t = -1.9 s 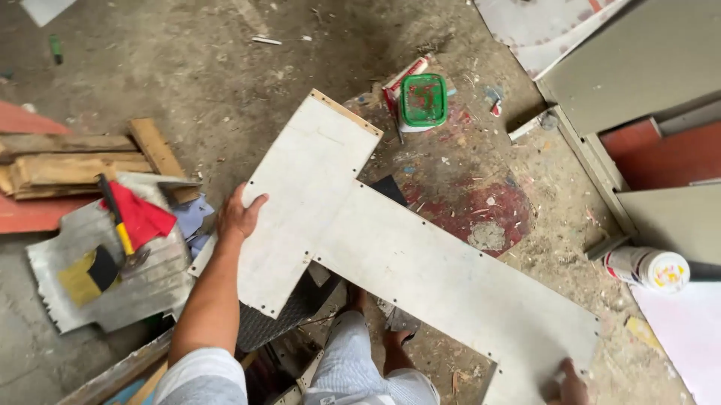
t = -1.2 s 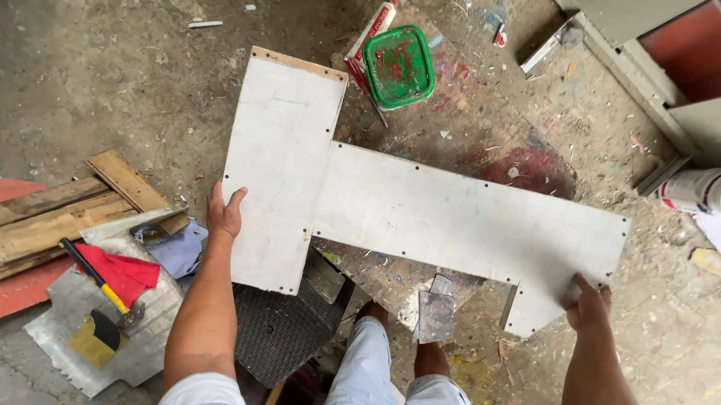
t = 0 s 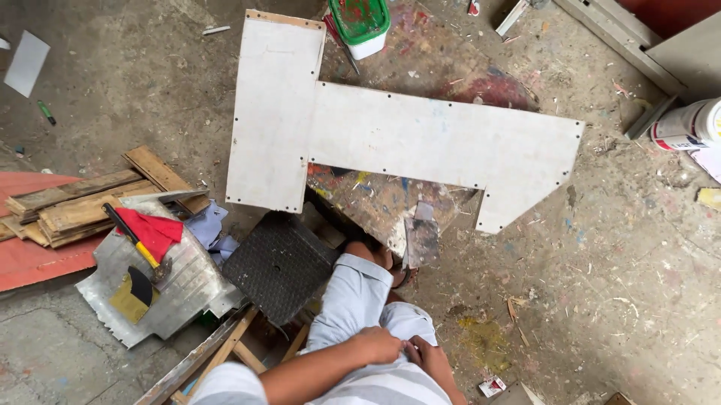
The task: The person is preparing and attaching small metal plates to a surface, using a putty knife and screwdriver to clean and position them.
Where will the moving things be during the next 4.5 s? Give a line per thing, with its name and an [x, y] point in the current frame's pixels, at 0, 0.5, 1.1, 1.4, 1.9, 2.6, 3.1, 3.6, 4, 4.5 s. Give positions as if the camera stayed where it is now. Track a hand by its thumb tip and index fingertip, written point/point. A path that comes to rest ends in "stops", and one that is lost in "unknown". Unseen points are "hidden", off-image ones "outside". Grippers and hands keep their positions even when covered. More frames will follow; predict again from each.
white wooden numeral 1: [381, 133] [381, 133] [381, 133] [381, 133] [381, 133] [378, 134] [383, 125] [407, 114] [404, 114] [392, 110]
black plastic stool: [278, 267] [278, 267] [266, 253] [261, 242] [273, 159] [273, 159] [273, 159] [273, 159] [273, 159] hidden
left hand: [397, 351]/[401, 349] [304, 261]/[305, 281] [262, 233]/[244, 219] [274, 229]/[247, 225] [219, 162]/[226, 162] [245, 86]/[250, 102] [250, 71]/[249, 84] [272, 63]/[269, 86] [266, 58]/[268, 80] [262, 53]/[262, 68]
right hand: [404, 344]/[409, 351] [510, 352]/[492, 364] [442, 302]/[436, 308] [374, 267]/[370, 269] [380, 264]/[376, 271] [456, 196]/[445, 207] [462, 185]/[442, 200] [489, 168]/[470, 194] [501, 197]/[478, 212] [480, 180]/[472, 204]

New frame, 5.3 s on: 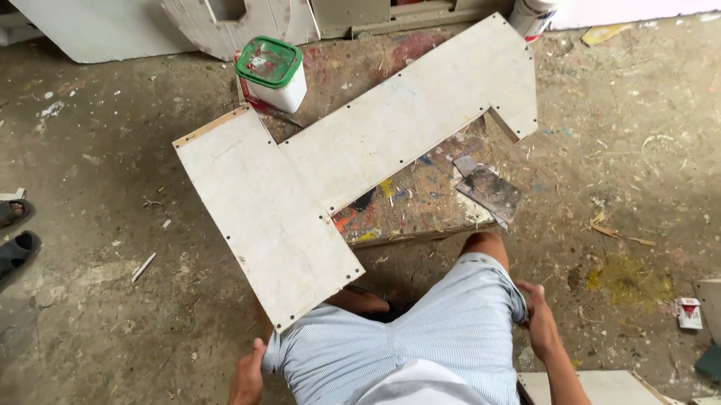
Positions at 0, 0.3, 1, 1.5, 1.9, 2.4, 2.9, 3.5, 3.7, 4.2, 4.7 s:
white wooden numeral 1: [366, 146] [366, 146] [374, 156] [402, 163] [413, 165] [465, 146] [470, 157] [384, 127] [388, 107] [389, 82] [400, 91]
wide stained metal scraper plate: [490, 192] [490, 192] [492, 197] [533, 228] [567, 239] [646, 265] [655, 234] [544, 128] [585, 119] [523, 200] [503, 134]
narrow metal scraper blade: [465, 166] [465, 166] [469, 173] [517, 211] hidden hidden hidden hidden hidden [576, 147] [532, 169]
left hand: [255, 337]/[272, 353] [248, 277]/[230, 272] [270, 275]/[271, 271] [320, 312]/[322, 299] [353, 322]/[354, 307] [425, 342]/[451, 332] [351, 272]/[358, 264] [326, 243]/[331, 242] [336, 209]/[357, 206] [370, 163]/[381, 159] [400, 223]/[383, 234]
right hand: [536, 282]/[513, 280] [555, 251]/[555, 243] [502, 212]/[516, 208] [532, 253]/[540, 251] [573, 273]/[573, 251] [670, 261]/[662, 255] [670, 256]/[680, 272] [552, 160]/[544, 161] [591, 158]/[587, 163] [521, 237]/[533, 220] [501, 179]/[508, 175]

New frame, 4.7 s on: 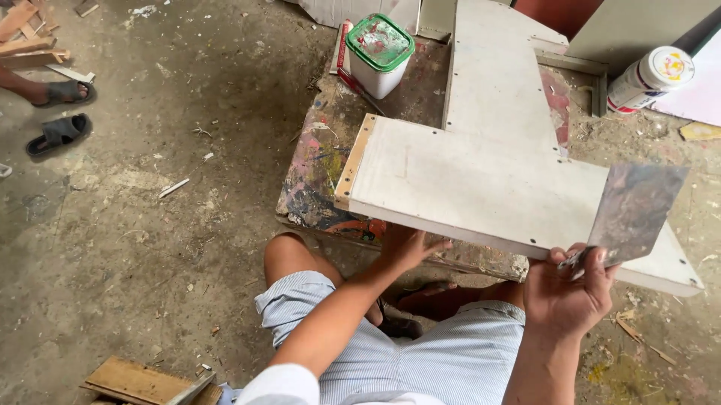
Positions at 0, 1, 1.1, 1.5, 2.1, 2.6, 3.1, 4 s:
white wooden numeral 1: [501, 118] [482, 142] [477, 140] [323, 252] stops
wide stained metal scraper plate: [634, 211] [511, 241] [497, 241] [476, 244] [464, 241] [462, 239] [465, 243] [197, 249]
narrow metal scraper blade: [630, 254] [540, 255] [527, 253] [510, 253] [506, 249] [505, 249] [505, 256] [350, 236]
black sandpaper sheet: [423, 160] [423, 160] [423, 160] [423, 160] [368, 111] [360, 124] [354, 131] [354, 131]
left hand: [447, 246]/[424, 250] [371, 188]/[346, 180] [363, 189]/[339, 182] [350, 182]/[337, 167] [371, 147]/[354, 126] [345, 148]/[348, 120] [438, 230]/[427, 210] [187, 258]/[180, 256]
right hand: [597, 252]/[606, 251] [502, 267]/[511, 267] [492, 268]/[500, 267] [474, 268]/[481, 265] [465, 267]/[475, 274] [466, 264]/[470, 274] [470, 269]/[465, 268] [352, 254]/[327, 234]

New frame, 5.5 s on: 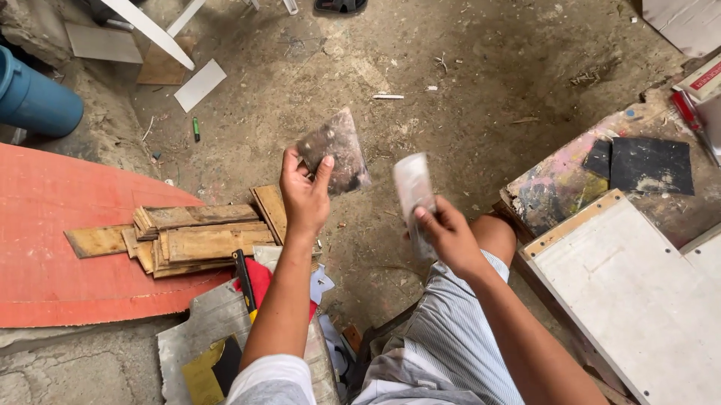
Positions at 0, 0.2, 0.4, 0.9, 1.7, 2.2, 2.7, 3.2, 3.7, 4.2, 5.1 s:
wide stained metal scraper plate: [333, 154] [361, 163] [362, 165] [338, 172] [358, 188] [394, 202] [390, 221] [346, 216] [326, 179] [357, 204] outside
narrow metal scraper blade: [417, 202] [424, 215] [441, 220] [473, 186] [451, 193] [446, 185] [458, 204] [423, 251] [404, 243] [440, 241] outside
left hand: [328, 159]/[318, 151] [366, 188]/[371, 190] [369, 192]/[375, 194] [331, 174]/[312, 151] [342, 168]/[342, 174] [366, 170]/[358, 183] [379, 176]/[373, 185] [350, 179]/[341, 174] [297, 147]/[293, 154] [352, 157]/[368, 172] outside
right hand: [416, 215]/[415, 215] [424, 215]/[420, 206] [441, 214]/[436, 206] [471, 191]/[476, 179] [450, 179]/[457, 160] [458, 182]/[459, 168] [465, 188]/[447, 184] [391, 228]/[382, 203] [390, 220]/[382, 215] [421, 211]/[411, 199] outside

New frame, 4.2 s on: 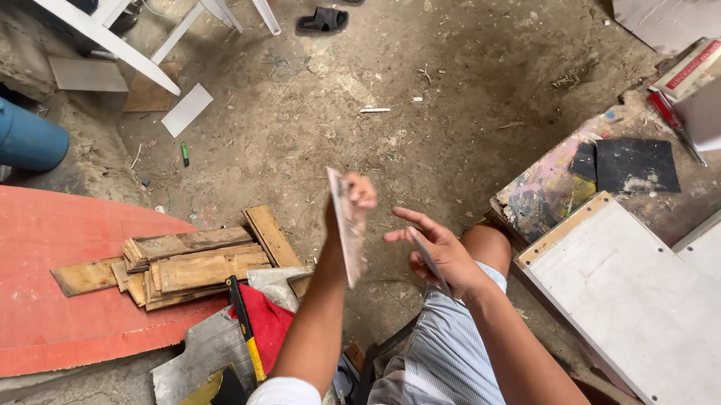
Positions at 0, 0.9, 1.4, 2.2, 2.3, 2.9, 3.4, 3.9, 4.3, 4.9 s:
wide stained metal scraper plate: [344, 225] outside outside outside outside outside outside outside outside outside
narrow metal scraper blade: [428, 259] outside outside outside outside outside outside outside outside outside
left hand: [335, 178]/[353, 192] outside outside outside outside outside outside outside outside outside
right hand: [406, 230]/[397, 217] outside outside outside outside outside outside outside outside outside

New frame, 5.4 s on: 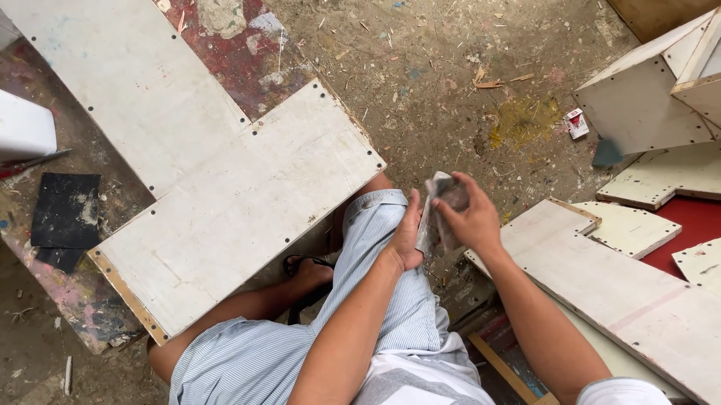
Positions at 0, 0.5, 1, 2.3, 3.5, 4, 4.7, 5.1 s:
wide stained metal scraper plate: [448, 209] [484, 203] [505, 193] [487, 191] [498, 271] [504, 283] [512, 299] [532, 248]
narrow metal scraper blade: [428, 219] [442, 209] [449, 211] [455, 231] [445, 211] [460, 231] [448, 211] [448, 208]
left hand: [410, 184]/[450, 208] [435, 201]/[449, 200] [450, 219]/[444, 195] [455, 220]/[455, 205] [443, 211]/[433, 207] [455, 226]/[448, 220] [450, 215]/[440, 213] [444, 208]/[440, 194]
right hand: [431, 205]/[451, 178] [480, 187]/[488, 177] [501, 176]/[511, 153] [490, 183]/[498, 178] [496, 249]/[496, 269] [477, 228]/[473, 242] [488, 261]/[491, 275] [542, 223]/[523, 247]

